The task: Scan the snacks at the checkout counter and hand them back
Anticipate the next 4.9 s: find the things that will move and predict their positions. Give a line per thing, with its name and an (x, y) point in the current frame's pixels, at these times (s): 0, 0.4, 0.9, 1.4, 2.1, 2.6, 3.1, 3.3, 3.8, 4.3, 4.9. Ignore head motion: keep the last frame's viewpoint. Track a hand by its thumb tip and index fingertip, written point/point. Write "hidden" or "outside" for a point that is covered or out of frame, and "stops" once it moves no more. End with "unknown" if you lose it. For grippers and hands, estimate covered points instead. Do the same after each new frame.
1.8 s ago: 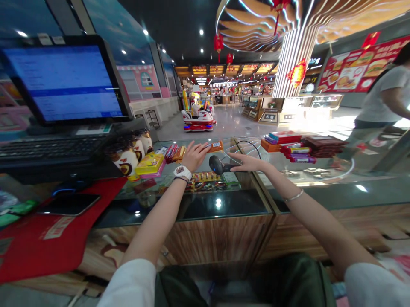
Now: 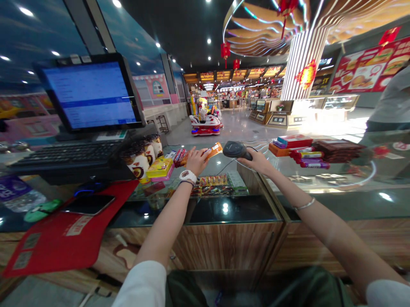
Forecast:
black handheld barcode scanner: (238, 151) (237, 152) (230, 169) (229, 168) (232, 168) stops
orange snack bar: (212, 152) (213, 151) (214, 150) (221, 149) (281, 160) (300, 162) (299, 165) (295, 167) (288, 157) (289, 156) (290, 161)
left hand: (207, 159)/(212, 152) (207, 159)/(212, 151) (208, 157)/(213, 151) (213, 155)/(220, 149) (274, 166)/(279, 164) (287, 169)/(297, 167) (287, 173)/(296, 170) (284, 171)/(291, 167) (281, 167)/(290, 162) (282, 166)/(289, 158) (279, 163)/(283, 154)
right hand: (237, 159)/(238, 153) (238, 161)/(238, 154) (239, 177)/(232, 167) (236, 171)/(233, 163) (283, 166)/(277, 157) (303, 169)/(295, 160) (297, 173)/(301, 169) (293, 174)/(290, 167) (291, 164)/(287, 157) (292, 166)/(288, 158) (285, 167)/(285, 152)

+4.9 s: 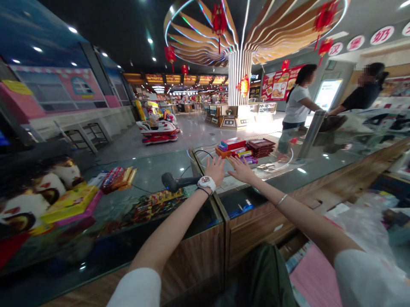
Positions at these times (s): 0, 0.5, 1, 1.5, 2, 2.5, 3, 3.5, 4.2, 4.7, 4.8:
orange snack bar: (131, 177) (131, 177) (131, 177) (131, 177) (131, 177) (130, 188) (135, 176) (167, 171) (172, 174) (175, 172) (176, 172)
left hand: (223, 170)/(226, 161) (179, 178)/(180, 167) (132, 195)/(129, 180) (128, 191)/(124, 179) (124, 192)/(126, 186) (120, 192)/(126, 188) (132, 186)/(137, 175) (166, 179)/(168, 174) (165, 181)/(168, 170) stops
right hand: (229, 172)/(228, 158) (189, 184)/(184, 167) (146, 197)/(128, 182) (142, 189)/(126, 178) (140, 192)/(123, 185) (134, 190)/(123, 188) (141, 179)/(133, 177) (170, 176)/(165, 172) (173, 177)/(168, 169) (175, 176)/(171, 165) (173, 177)/(172, 160)

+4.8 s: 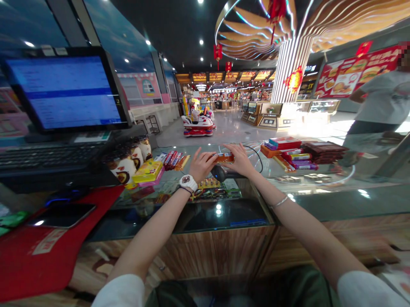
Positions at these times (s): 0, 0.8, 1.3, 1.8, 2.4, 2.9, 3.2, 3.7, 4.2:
black handheld barcode scanner: (223, 174) (223, 174) (223, 174) (223, 174) (223, 174) (233, 156) (234, 155) (233, 156) (222, 172)
orange snack bar: (223, 159) (222, 158) (219, 160) (215, 156) (210, 155) (206, 155) stops
left hand: (215, 163)/(219, 156) (213, 162)/(219, 156) (210, 162)/(217, 157) (207, 161)/(214, 154) (203, 161)/(209, 153) (200, 161)/(205, 153) stops
right hand: (220, 163)/(222, 147) (228, 150)/(229, 152) (225, 153)/(227, 154) (232, 179)/(228, 160) (233, 181)/(224, 169) (233, 164)/(234, 158) (233, 163)/(234, 156) (233, 166)/(234, 158) (228, 181)/(222, 170)

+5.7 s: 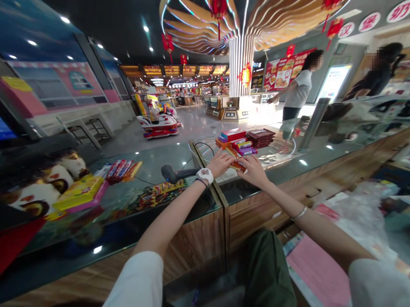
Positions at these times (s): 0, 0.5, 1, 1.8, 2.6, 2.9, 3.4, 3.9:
orange snack bar: (237, 165) (235, 165) (227, 156) (227, 152) (223, 159) stops
left hand: (229, 167)/(235, 161) (226, 167)/(233, 164) (223, 164)/(228, 158) (224, 163)/(228, 155) (163, 174)/(163, 163) (143, 183)/(142, 171) (137, 183)/(134, 175) (135, 185)/(138, 178)
right hand: (239, 170)/(236, 162) (234, 172)/(232, 165) (229, 168)/(226, 160) (230, 164)/(226, 158) (177, 178)/(169, 163) (153, 186)/(140, 172) (147, 182)/(137, 173) (146, 183)/(135, 176)

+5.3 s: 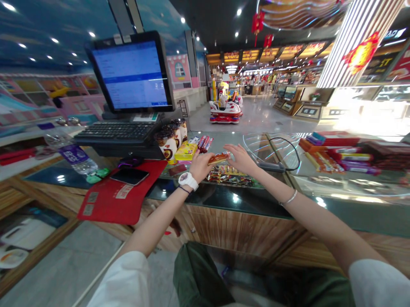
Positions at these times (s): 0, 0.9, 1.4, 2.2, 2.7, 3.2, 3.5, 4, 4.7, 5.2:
black handheld barcode scanner: (266, 166) (266, 166) (266, 166) (266, 166) (266, 166) (266, 166) (255, 161) (254, 161) (268, 148) (267, 148)
orange snack bar: (219, 159) (249, 140) (244, 141) (242, 140) (242, 141) stops
left hand: (214, 163)/(216, 158) (242, 144)/(250, 139) (235, 144)/(242, 140) (234, 144)/(242, 138) (235, 146)/(242, 140) (234, 146)/(241, 140) (235, 147)/(242, 141) (234, 147)/(240, 140) (234, 148)/(239, 143) (235, 150)/(238, 144)
right hand: (228, 158)/(222, 148) (248, 144)/(247, 135) (255, 135)/(251, 138) (251, 138)/(251, 141) (251, 139)/(250, 137) (262, 164)/(263, 144) (257, 175)/(255, 154) (260, 169)/(254, 157) (266, 156)/(268, 149) (265, 157)/(268, 150)

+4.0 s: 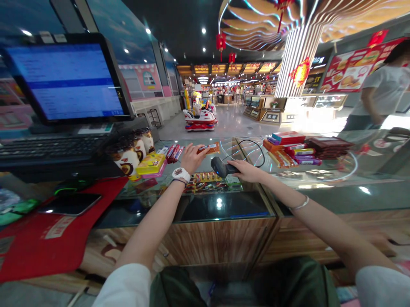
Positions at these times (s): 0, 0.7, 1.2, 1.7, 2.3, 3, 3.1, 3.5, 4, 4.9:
black handheld barcode scanner: (224, 168) (234, 153) (234, 153) (233, 154) (224, 170) (219, 166) stops
orange snack bar: (210, 149) (210, 151) (210, 151) (210, 153) (209, 148) (239, 152) (250, 153) (279, 153) (285, 147) (282, 152)
left hand: (204, 155)/(210, 148) (205, 157)/(209, 151) (206, 158)/(208, 153) (209, 159)/(210, 154) (204, 154)/(207, 150) (231, 157)/(239, 153) (241, 158)/(248, 155) (267, 156)/(275, 154) (275, 154)/(281, 148) (276, 160)/(280, 159)
right hand: (232, 175)/(225, 163) (235, 162)/(236, 154) (234, 162)/(237, 155) (233, 163)/(236, 156) (229, 177)/(224, 167) (246, 160)/(241, 144) (253, 160)/(248, 145) (279, 160)/(277, 149) (289, 152)/(293, 143) (287, 157)/(283, 155)

